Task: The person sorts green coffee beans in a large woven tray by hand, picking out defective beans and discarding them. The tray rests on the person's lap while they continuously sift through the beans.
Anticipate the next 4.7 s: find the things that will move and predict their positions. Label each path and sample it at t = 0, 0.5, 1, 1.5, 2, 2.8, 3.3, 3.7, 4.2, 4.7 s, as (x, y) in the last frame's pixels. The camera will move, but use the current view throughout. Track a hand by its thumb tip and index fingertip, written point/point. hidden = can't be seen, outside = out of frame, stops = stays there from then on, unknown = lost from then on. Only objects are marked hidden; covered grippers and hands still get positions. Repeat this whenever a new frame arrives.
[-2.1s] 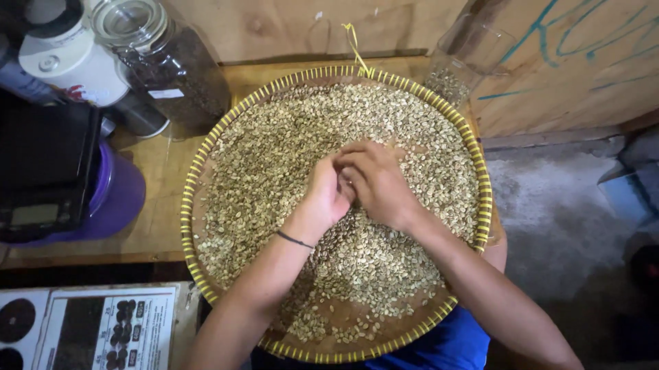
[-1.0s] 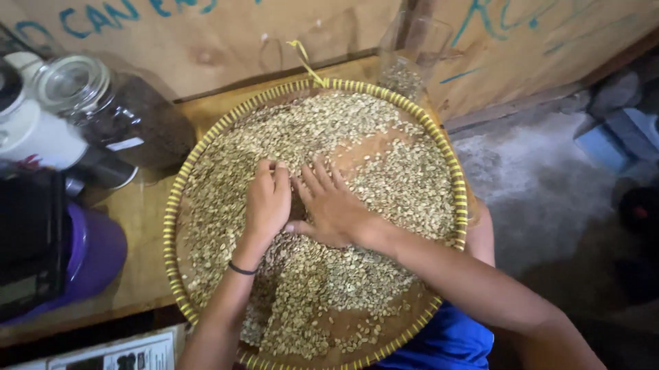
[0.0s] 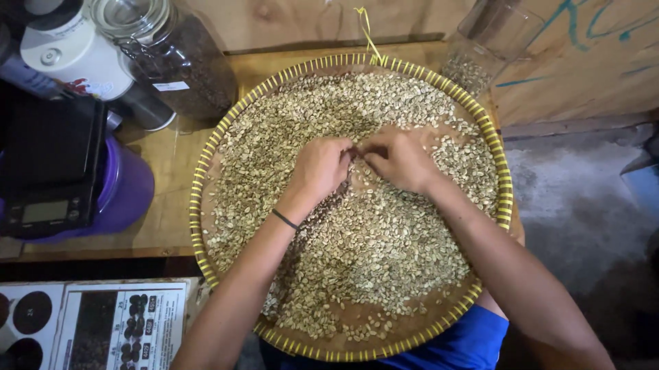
left hand: (349, 159)/(354, 156) (340, 161)/(343, 162) (347, 162)/(348, 162) (350, 161)/(349, 160) (327, 137)/(334, 143) (340, 185)/(344, 184) (343, 179)/(344, 181) (342, 166)/(349, 167) (331, 207)/(335, 205) (333, 204)/(337, 205)
right hand: (368, 164)/(361, 155) (358, 164)/(356, 159) (362, 158)/(365, 157) (391, 139)/(383, 136) (380, 175)/(370, 168) (377, 180)/(381, 173) (379, 178)/(384, 173) (379, 176)/(383, 173) (375, 169)/(365, 179) (373, 205)/(367, 200)

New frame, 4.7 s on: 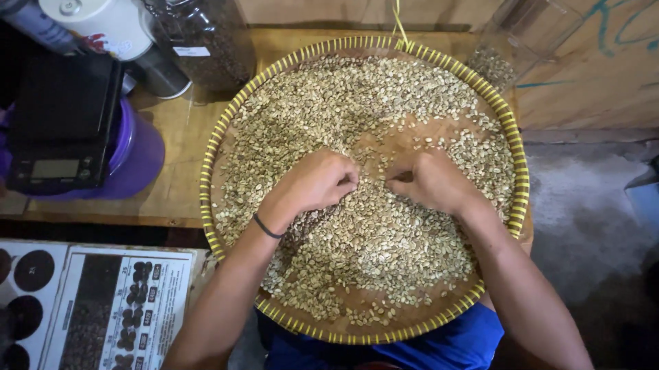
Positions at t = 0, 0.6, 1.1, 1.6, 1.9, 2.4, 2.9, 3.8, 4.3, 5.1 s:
left hand: (349, 188)/(352, 189) (356, 143)/(362, 153) (368, 189)/(371, 188) (361, 191)/(363, 191) (369, 192)/(370, 190) (349, 154)/(354, 156) (337, 147)/(346, 146) (352, 175)/(359, 168) (346, 145)/(346, 155) (359, 174)/(360, 174)
right hand: (389, 192)/(384, 187) (389, 196)/(384, 189) (409, 163)/(393, 164) (380, 194)/(375, 188) (394, 185)/(389, 178) (378, 194)/(372, 189) (374, 197)/(369, 191) (391, 145)/(392, 149) (383, 166)/(371, 162) (381, 187)/(378, 182)

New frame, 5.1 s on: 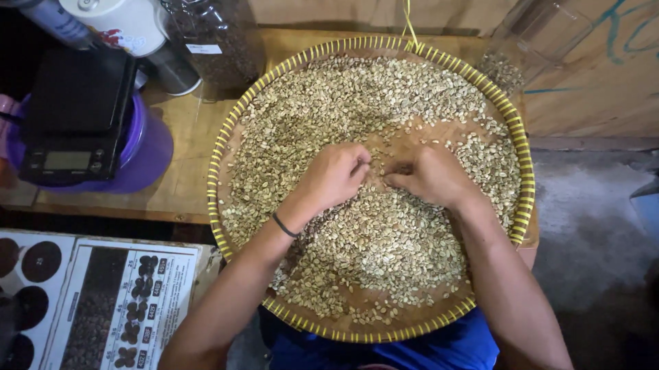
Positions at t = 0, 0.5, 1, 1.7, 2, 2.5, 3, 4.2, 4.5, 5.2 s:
left hand: (365, 173)/(366, 174) (371, 189)/(370, 189) (364, 186)/(362, 190) (326, 131)/(333, 129) (331, 132)/(340, 127) (351, 150)/(358, 151) (338, 141)/(343, 135) (346, 162)/(349, 162) (350, 165)/(348, 162) (351, 162)/(352, 160)
right hand: (387, 187)/(385, 181) (386, 187)/(389, 181) (386, 170)/(391, 166) (366, 141)/(367, 137) (371, 140)/(381, 144) (401, 124)/(381, 127) (379, 143)/(370, 135) (377, 154)/(370, 147) (366, 152)/(354, 143) (371, 153)/(363, 145)

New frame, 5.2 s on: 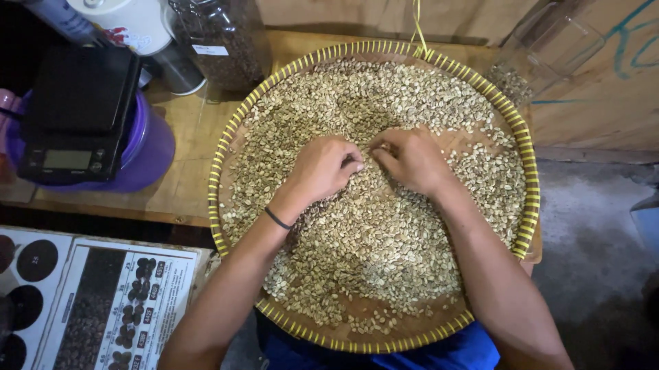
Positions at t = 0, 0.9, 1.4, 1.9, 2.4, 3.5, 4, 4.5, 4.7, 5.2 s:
left hand: (355, 168)/(356, 167) (342, 136)/(346, 136) (346, 162)/(350, 159) (341, 161)/(340, 160) (354, 154)/(349, 140) (350, 123)/(349, 111) (415, 162)/(407, 156) (350, 144)/(357, 141) (357, 139)/(367, 131) (357, 155)/(358, 158)
right hand: (376, 161)/(367, 152) (382, 173)/(375, 170) (400, 144)/(389, 133) (357, 168)/(353, 162) (419, 133)/(405, 140) (411, 141)/(405, 141) (460, 105)/(442, 107) (403, 152)/(407, 146) (410, 161)/(409, 158) (388, 157)/(382, 149)

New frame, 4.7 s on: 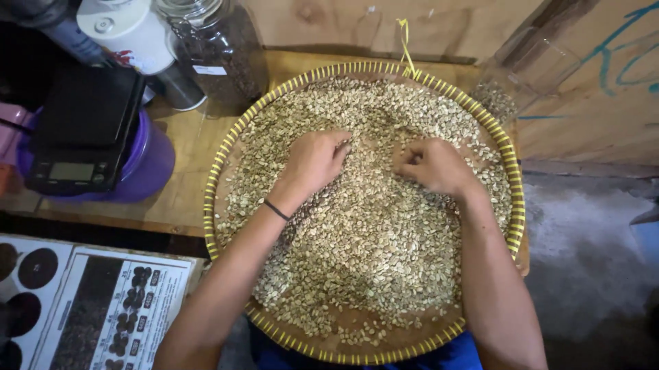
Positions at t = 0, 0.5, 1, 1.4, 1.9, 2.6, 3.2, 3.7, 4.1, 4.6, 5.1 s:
left hand: (346, 154)/(355, 146) (346, 169)/(347, 171) (352, 172)/(360, 168) (355, 172)/(358, 171) (379, 187)/(384, 173) (377, 180)/(383, 176) (373, 180)/(372, 178) (370, 171)/(370, 168) (374, 181)/(376, 179) (349, 140)/(354, 149) (337, 149)/(348, 149)
right hand: (396, 174)/(396, 171) (376, 170)/(370, 163) (376, 170)/(372, 168) (405, 149)/(397, 146) (400, 176)/(391, 169) (412, 146)/(407, 143) (393, 178)/(392, 174) (407, 155)/(407, 154) (399, 167)/(390, 168) (385, 181)/(379, 176) (381, 180)/(380, 178)

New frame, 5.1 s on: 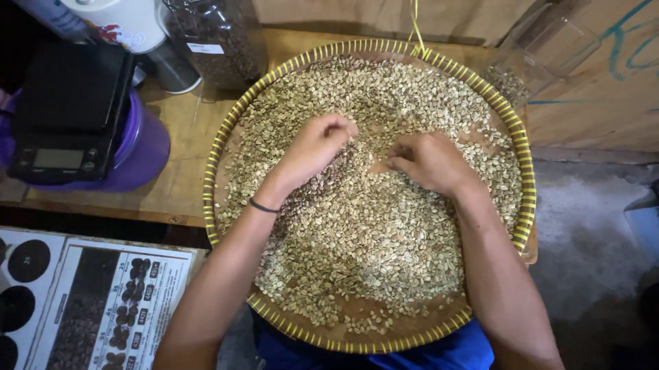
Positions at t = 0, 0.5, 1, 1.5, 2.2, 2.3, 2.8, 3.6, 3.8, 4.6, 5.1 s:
left hand: (347, 135)/(357, 135) (346, 170)/(350, 167) (354, 146)/(350, 154) (367, 152)/(373, 156) (359, 129)/(360, 137) (350, 119)/(357, 130) (377, 160)/(378, 162) (344, 109)/(350, 125) (340, 113)/(352, 124) (353, 138)/(355, 127) (354, 129)/(354, 135)
right hand: (391, 167)/(390, 165) (386, 162)/(391, 161) (382, 155)/(383, 153) (386, 153)/(387, 153) (391, 165)/(386, 162) (390, 164)/(386, 160) (392, 167)/(394, 162) (390, 166)/(387, 158) (388, 164)/(383, 159) (401, 133)/(397, 138) (398, 130)/(387, 128)

